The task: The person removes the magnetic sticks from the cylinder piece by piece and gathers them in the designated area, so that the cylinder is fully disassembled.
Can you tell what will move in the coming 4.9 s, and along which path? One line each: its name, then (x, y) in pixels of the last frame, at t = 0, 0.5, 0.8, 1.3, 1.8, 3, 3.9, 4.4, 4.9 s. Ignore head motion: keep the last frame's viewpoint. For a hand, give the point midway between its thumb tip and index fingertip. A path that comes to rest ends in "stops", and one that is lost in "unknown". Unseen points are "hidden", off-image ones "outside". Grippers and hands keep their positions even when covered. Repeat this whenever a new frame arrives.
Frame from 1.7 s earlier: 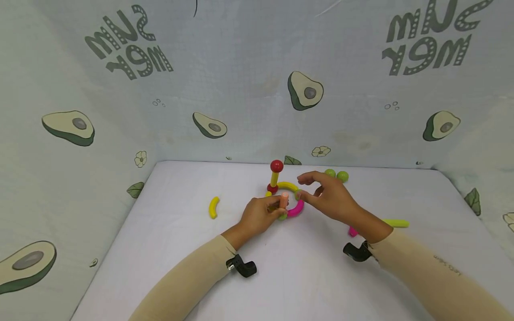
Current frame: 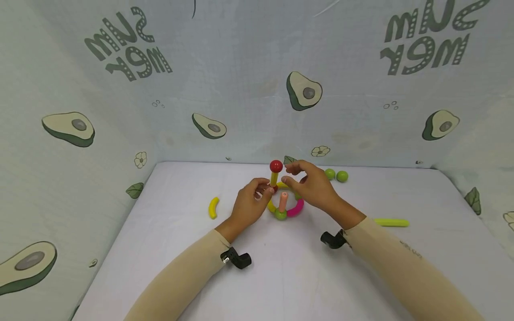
red magnetic ball: (276, 166) (276, 166) (275, 166) (276, 166) (287, 161) (351, 164) (355, 177) stops
left hand: (282, 187) (284, 177) stops
right hand: (294, 176) (287, 167) (285, 169) (286, 169) (296, 163) (362, 165) (368, 179) (368, 180) (360, 163)

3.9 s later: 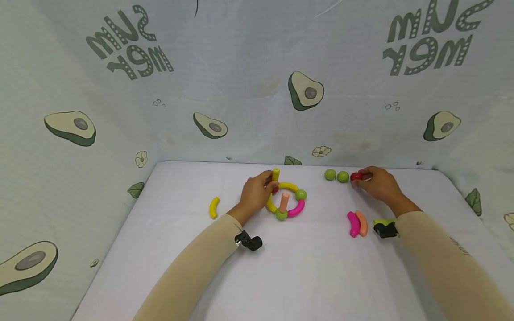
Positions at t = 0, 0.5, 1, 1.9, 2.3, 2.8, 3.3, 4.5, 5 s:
straight peach magnetic stick: (284, 203) (284, 203) (284, 203) (284, 203) (284, 203) (284, 203) (285, 203) (300, 199) (329, 199)
left hand: (286, 179) (286, 179) (286, 179) (287, 180) (284, 179) (283, 202) (294, 214) stops
right hand: (369, 179) (369, 181) (361, 164) (297, 200) (295, 201) (295, 200) (294, 201) (320, 196) (347, 195)

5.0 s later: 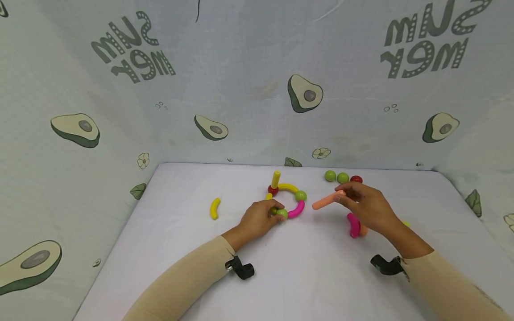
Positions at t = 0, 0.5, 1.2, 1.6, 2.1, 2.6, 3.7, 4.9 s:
straight peach magnetic stick: (328, 200) (342, 195) (358, 196) (369, 203) (382, 210) (383, 213) (383, 217) (383, 217)
left hand: (294, 216) (294, 215) (294, 215) (294, 216) (294, 215) (294, 215) (294, 215) (283, 188)
right hand: (346, 196) (364, 198) (385, 201) (395, 207) (409, 214) (411, 216) (405, 208) (338, 187)

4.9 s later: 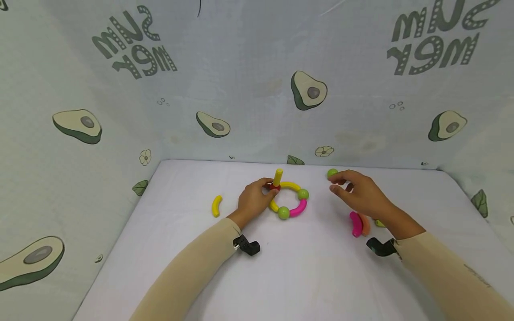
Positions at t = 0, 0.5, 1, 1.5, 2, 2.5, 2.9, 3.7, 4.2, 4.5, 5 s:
straight yellow magnetic stick: (278, 177) (278, 177) (278, 177) (278, 177) (281, 176) (287, 174) (305, 178) (321, 179) (337, 181) (344, 185) (357, 189)
right hand: (341, 186) (314, 177) (293, 175) (288, 175) (294, 172) (303, 168) (322, 174) (343, 181) (360, 184) (369, 188) (380, 193)

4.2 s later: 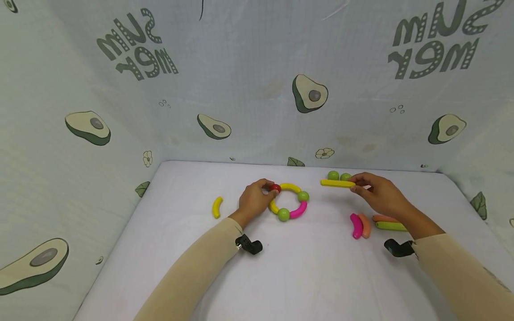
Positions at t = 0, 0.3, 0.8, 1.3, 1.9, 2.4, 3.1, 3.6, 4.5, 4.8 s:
straight yellow magnetic stick: (338, 184) (345, 187) (357, 191) (368, 196) (378, 200) (382, 204) (386, 209) stops
left hand: (285, 189) (285, 189) (285, 190) (285, 190) (285, 190) (285, 190) (285, 190) (285, 190) (282, 196) (282, 206)
right hand: (361, 187) (370, 190) (381, 195) (393, 200) (402, 204) (407, 207) (412, 211) (414, 212) (344, 210) (317, 218)

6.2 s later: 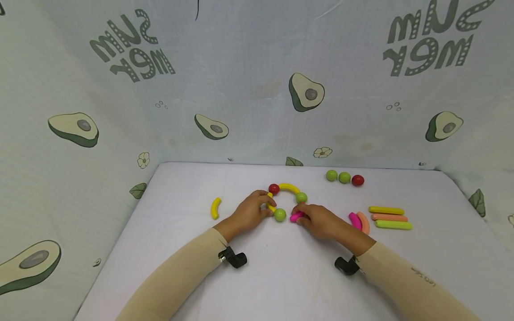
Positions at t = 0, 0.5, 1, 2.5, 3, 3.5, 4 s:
green magnetic ball: (279, 215) (280, 215) (280, 215) (276, 214) (276, 211) (274, 205) (259, 193)
left hand: (284, 211) (284, 211) (284, 212) (288, 215) (287, 212) (284, 205) (269, 194)

